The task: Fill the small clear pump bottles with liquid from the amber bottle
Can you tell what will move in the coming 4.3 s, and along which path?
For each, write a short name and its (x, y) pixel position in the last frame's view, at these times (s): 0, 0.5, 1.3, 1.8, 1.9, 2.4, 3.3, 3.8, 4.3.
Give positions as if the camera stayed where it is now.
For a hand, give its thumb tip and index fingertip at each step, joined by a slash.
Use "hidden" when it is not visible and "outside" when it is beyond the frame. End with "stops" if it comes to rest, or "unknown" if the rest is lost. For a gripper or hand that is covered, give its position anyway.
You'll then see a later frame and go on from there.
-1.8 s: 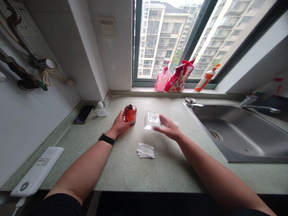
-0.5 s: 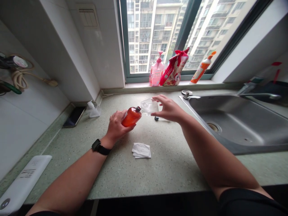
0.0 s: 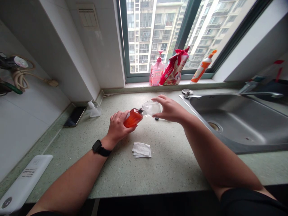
right hand: (153, 116)/(150, 102) (154, 115)/(148, 101) (154, 113)/(148, 100) (155, 112)/(146, 98) stops

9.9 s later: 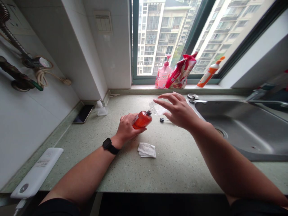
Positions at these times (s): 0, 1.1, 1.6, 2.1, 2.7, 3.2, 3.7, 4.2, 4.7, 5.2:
small clear square bottle: (158, 107) (156, 106) (155, 105) (154, 104) (151, 104) (149, 103) (147, 104) (144, 103) (142, 103) (140, 102)
right hand: (165, 111)/(152, 101) (162, 109)/(149, 102) (161, 107)/(147, 102) (159, 106)/(144, 102) (157, 105)/(140, 102) (155, 104)/(139, 102) (152, 105)/(136, 104) (148, 105)/(134, 105) (143, 105)/(132, 104) (141, 104)/(130, 105)

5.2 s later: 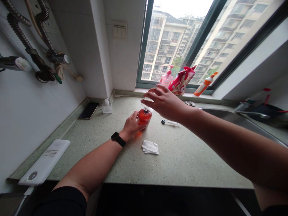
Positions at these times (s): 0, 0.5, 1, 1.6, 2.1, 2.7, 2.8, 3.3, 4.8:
amber bottle: (144, 118) (144, 118) (144, 118) (144, 119) (143, 118) (136, 114) (136, 113) (137, 111) (137, 111)
small clear square bottle: (149, 103) (149, 103) (151, 103) (156, 105) (158, 106) (152, 124) (151, 126) stops
white pump head with tube: (172, 124) (172, 124) (172, 124) (172, 124) (172, 124) (172, 124) (172, 124) (172, 124) (167, 97)
left hand: (147, 124)/(142, 114) (148, 124)/(142, 114) (148, 124)/(142, 115) (148, 125)/(143, 115) (147, 124)/(142, 112) (140, 119)/(134, 109) (139, 118)/(133, 108) (145, 119)/(142, 122) (149, 134)/(146, 122)
right hand: (151, 104)/(140, 104) (151, 105)/(139, 104) (155, 105)/(142, 103) (160, 110)/(149, 100) (160, 110)/(154, 98) (153, 129)/(155, 119) (152, 132)/(154, 122) (151, 134)/(153, 120) (169, 102)/(169, 98)

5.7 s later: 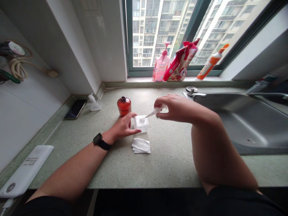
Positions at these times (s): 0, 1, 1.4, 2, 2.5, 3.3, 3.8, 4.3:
small clear square bottle: (141, 124) (135, 122) stops
white pump head with tube: (156, 111) (144, 117) stops
right hand: (159, 115)/(157, 111) (147, 119)/(143, 119) (142, 121)/(145, 119) (142, 120)/(146, 118) (142, 119)/(147, 120) (147, 122)/(143, 116) (146, 121)/(144, 117) (145, 121)/(145, 119)

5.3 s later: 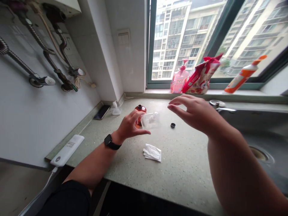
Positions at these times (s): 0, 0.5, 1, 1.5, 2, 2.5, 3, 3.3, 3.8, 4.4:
amber bottle: (141, 114) (141, 114) (141, 114) (141, 114) (140, 115) (141, 116) (148, 124) stops
small clear square bottle: (149, 121) (108, 117) (108, 119) (111, 118) stops
white pump head with tube: (156, 116) (109, 109) (108, 112) stops
small black bottle cap: (173, 125) (173, 125) (173, 125) (173, 125) (171, 122) (163, 107) (151, 107) (148, 110) (147, 113) (145, 114)
left hand: (150, 135)/(144, 115) (114, 119)/(104, 115) (114, 120)/(103, 115) (139, 113)/(129, 103) (144, 122)/(137, 113) (145, 123)/(139, 115) (151, 134)/(148, 121) (151, 135)/(148, 122) (151, 136)/(148, 121) (148, 128)/(145, 116)
right hand: (167, 107)/(169, 108) (171, 113)/(174, 110) (173, 123)/(173, 117) (173, 126)/(172, 119) (173, 127)/(171, 125) (163, 111)/(164, 110) (153, 111)/(158, 109) (150, 115)/(152, 113) (149, 118)/(150, 115) (149, 118)/(148, 116)

